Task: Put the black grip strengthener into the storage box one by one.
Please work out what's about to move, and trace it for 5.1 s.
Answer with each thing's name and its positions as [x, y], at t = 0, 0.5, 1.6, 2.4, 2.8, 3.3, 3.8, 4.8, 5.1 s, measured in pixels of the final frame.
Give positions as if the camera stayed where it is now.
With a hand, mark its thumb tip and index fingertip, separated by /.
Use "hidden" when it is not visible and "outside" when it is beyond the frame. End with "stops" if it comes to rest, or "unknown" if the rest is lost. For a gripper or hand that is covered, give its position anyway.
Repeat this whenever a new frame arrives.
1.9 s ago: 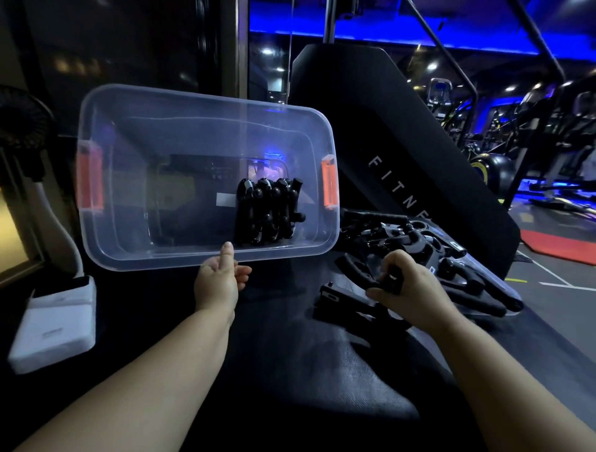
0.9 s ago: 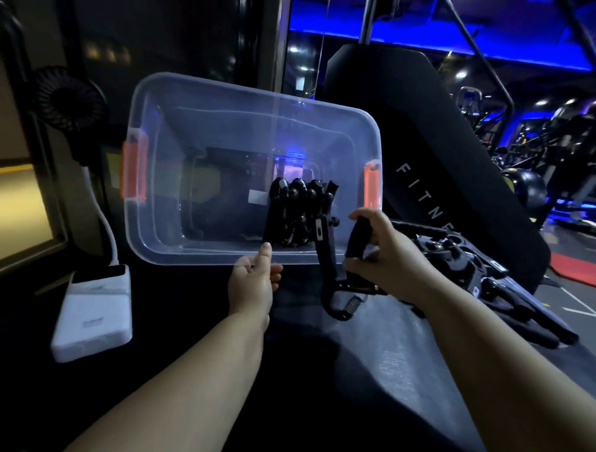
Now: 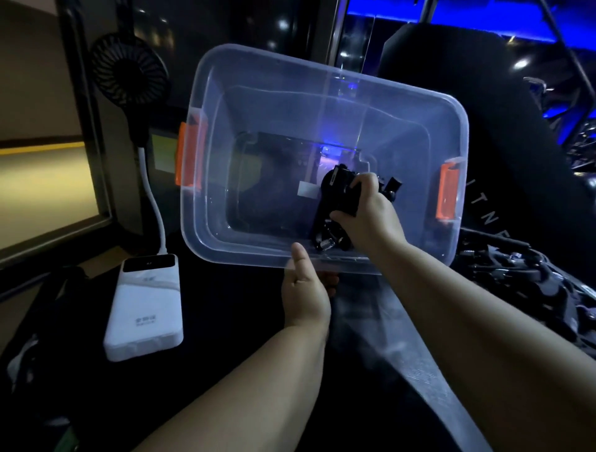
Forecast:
black grip strengthener: [337, 210] [321, 206] stops
left hand: [293, 242]/[317, 248] [296, 243]/[319, 249] [295, 239]/[312, 241] [294, 241]/[308, 248] [296, 242]/[309, 247] [295, 243]/[318, 261] [316, 243]/[320, 260] stops
right hand: [334, 211]/[354, 187] [324, 200]/[334, 188] [303, 223]/[301, 206] [305, 228]/[304, 212] [306, 222]/[304, 192] [369, 241]/[371, 247] [422, 276]/[413, 266] [509, 279]/[544, 272] [511, 273]/[541, 277]

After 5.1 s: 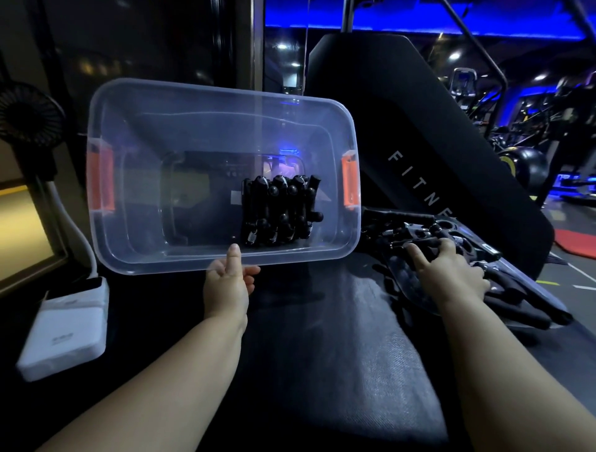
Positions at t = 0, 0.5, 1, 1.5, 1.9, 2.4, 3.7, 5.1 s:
black grip strengthener: [428, 248] [434, 247] [414, 234] [369, 252] [366, 259] [368, 259] [300, 195] [240, 209]
right hand: [411, 242]/[441, 242] [424, 243]/[441, 239] [395, 255]/[397, 228] [350, 266]/[363, 251] [347, 268]/[367, 249] [357, 273]/[363, 224] [312, 175]/[298, 163] [239, 205]/[237, 190]

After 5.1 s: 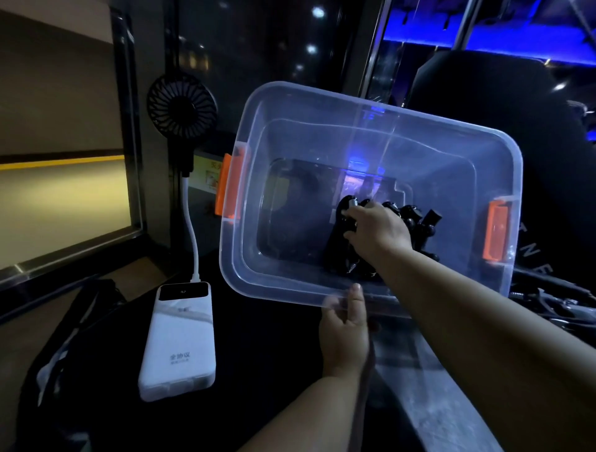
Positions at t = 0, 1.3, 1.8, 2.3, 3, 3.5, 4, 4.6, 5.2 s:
black grip strengthener: hidden hidden hidden hidden [577, 327] [565, 322] [573, 325] [571, 323] outside
right hand: [348, 230]/[348, 212] [328, 248]/[328, 231] [327, 240]/[328, 210] [423, 267]/[425, 251] [567, 330]/outside [563, 333]/[569, 319] [560, 335]/[572, 330] [557, 327]/[576, 324] outside

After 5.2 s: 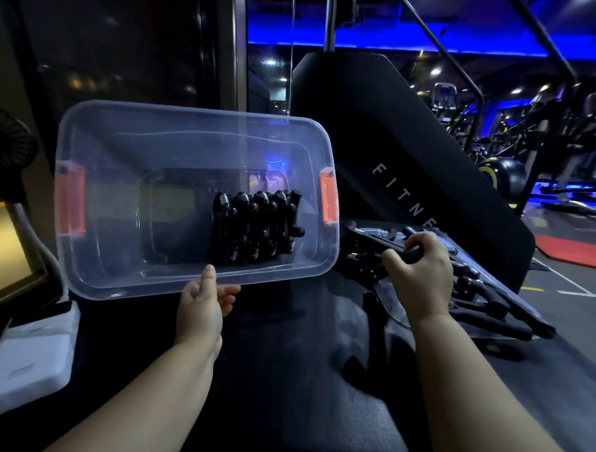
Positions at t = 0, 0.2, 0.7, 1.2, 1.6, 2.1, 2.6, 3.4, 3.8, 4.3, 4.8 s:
black grip strengthener: [389, 256] [383, 258] [367, 277] [359, 272] [355, 268] [353, 268] [348, 290] [343, 314] [342, 316] [342, 295] [294, 237]
right hand: [389, 253]/[402, 249] [390, 252]/[394, 240] [364, 242]/[370, 247] [360, 260]/[355, 251] [353, 274]/[355, 240] [367, 242]/[360, 259] [358, 255]/[354, 268] [344, 308]/[342, 273] [339, 314]/[327, 295] [349, 297]/[328, 268] [287, 258]/[312, 193]

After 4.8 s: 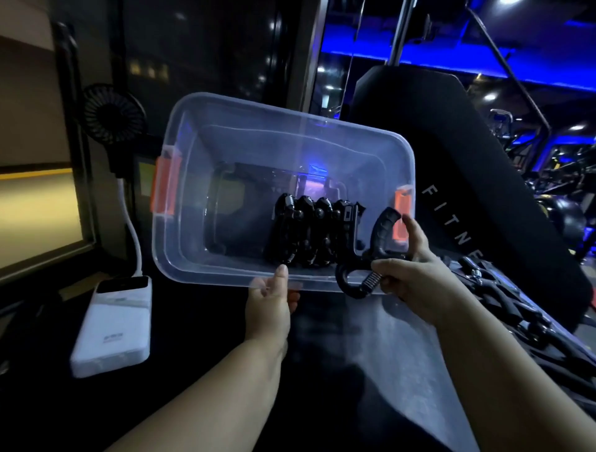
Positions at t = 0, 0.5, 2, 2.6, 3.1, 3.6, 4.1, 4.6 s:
black grip strengthener: [368, 252] [290, 228] [266, 227] stops
left hand: [281, 265]/[284, 278] [251, 264]/[267, 268] [239, 256]/[258, 266] [241, 259]/[260, 264] [240, 264]/[253, 267] [278, 265]/[292, 277] [353, 276]/[361, 286] [352, 275]/[357, 285]
right hand: [365, 273]/[394, 210] [283, 243]/[290, 190] [252, 251]/[248, 244] [255, 251]/[251, 243] [306, 218]/[305, 203] [388, 265]/[387, 268] [394, 270]/[391, 265] [457, 279]/[466, 276]

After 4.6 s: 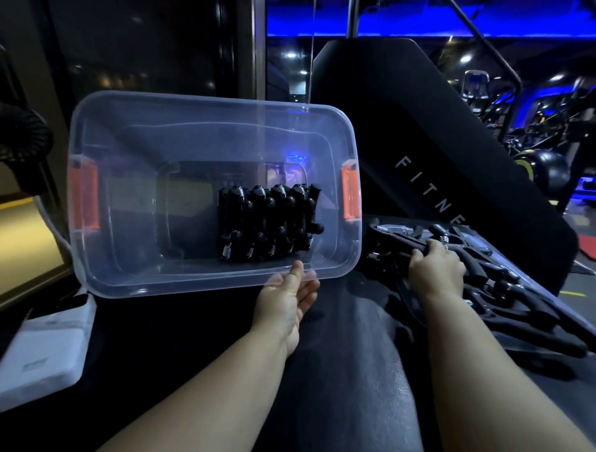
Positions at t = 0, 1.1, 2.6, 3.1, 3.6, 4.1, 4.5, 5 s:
black grip strengthener: [417, 261] [413, 275] [417, 221] [405, 215] [308, 221] [238, 220] [204, 226] [186, 226]
left hand: [301, 261]/[307, 271] [289, 259]/[297, 271] [178, 271]/[203, 278] [176, 273]/[204, 277] [177, 274]/[205, 278] [181, 275]/[205, 277] [177, 274]/[197, 277] [176, 267]/[204, 275]
right hand: [417, 249]/[429, 244] [384, 284]/[422, 260] [418, 215]/[415, 220] [419, 207]/[390, 224] [324, 208]/[327, 196] [256, 211]/[258, 184] [217, 224]/[218, 210] [193, 238]/[193, 211]

